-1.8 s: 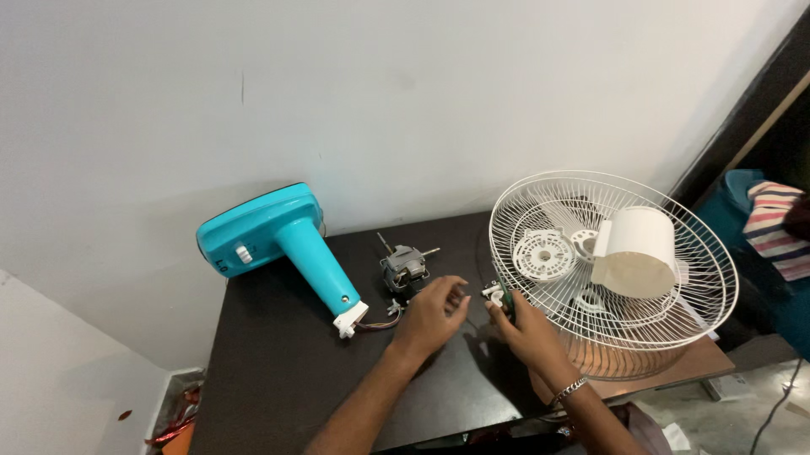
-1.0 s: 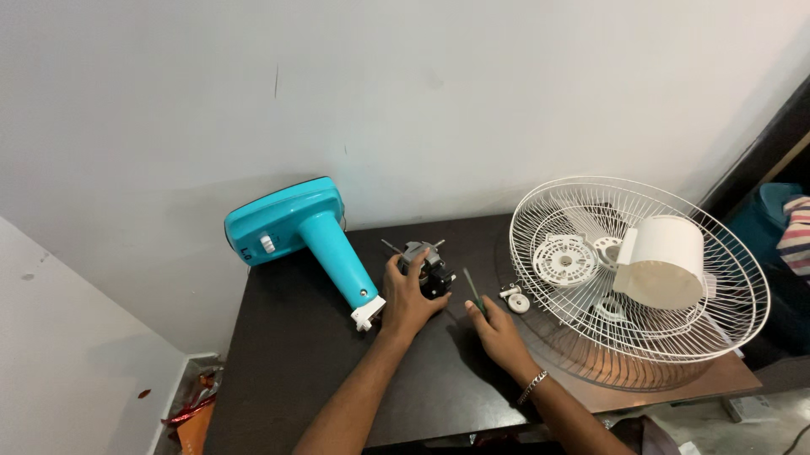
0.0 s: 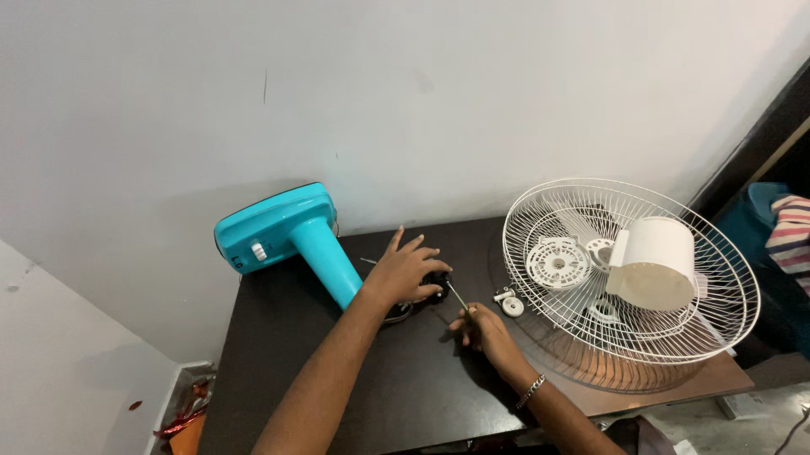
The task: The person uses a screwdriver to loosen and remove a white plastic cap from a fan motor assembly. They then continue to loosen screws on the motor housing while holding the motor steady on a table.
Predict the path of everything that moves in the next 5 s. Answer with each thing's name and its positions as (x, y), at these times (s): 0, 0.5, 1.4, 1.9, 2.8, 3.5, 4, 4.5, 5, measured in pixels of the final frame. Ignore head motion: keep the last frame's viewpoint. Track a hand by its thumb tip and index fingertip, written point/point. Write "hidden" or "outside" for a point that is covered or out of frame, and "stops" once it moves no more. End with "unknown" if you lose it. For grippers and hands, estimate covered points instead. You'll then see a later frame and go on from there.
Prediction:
green-handled screwdriver: (464, 307) (464, 296) (460, 291) (459, 286) (454, 275) (460, 281) stops
left hand: (439, 293)/(447, 269) (443, 280)/(445, 259) (448, 277)/(443, 263) (447, 280)/(443, 264) (444, 274)/(441, 260) (446, 278)/(451, 272) (441, 266)/(446, 268) (445, 272)/(446, 249) (442, 269)/(450, 267)
right hand: (475, 310)/(461, 317) (470, 290)/(451, 297) (465, 291)/(450, 298) (461, 286)/(449, 294) (457, 285)/(454, 270) (454, 281)/(470, 271) (459, 281)/(464, 271) (459, 282)/(458, 279) (463, 290)/(458, 272)

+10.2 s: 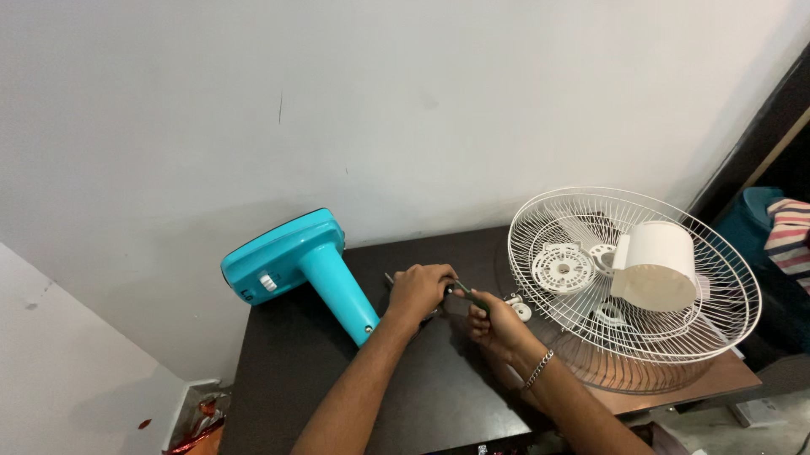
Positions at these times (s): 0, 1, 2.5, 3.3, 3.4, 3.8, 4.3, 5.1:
green-handled screwdriver: (472, 297) (458, 288) (468, 291) (472, 295) (471, 293) (465, 289) (477, 290) (465, 290)
right hand: (475, 293)/(457, 295) (468, 306)/(462, 290) (474, 296)/(466, 289) (471, 301)/(475, 284) (473, 293)/(474, 290) (478, 321)/(462, 291) (472, 292)/(471, 282) (475, 309)/(468, 300)

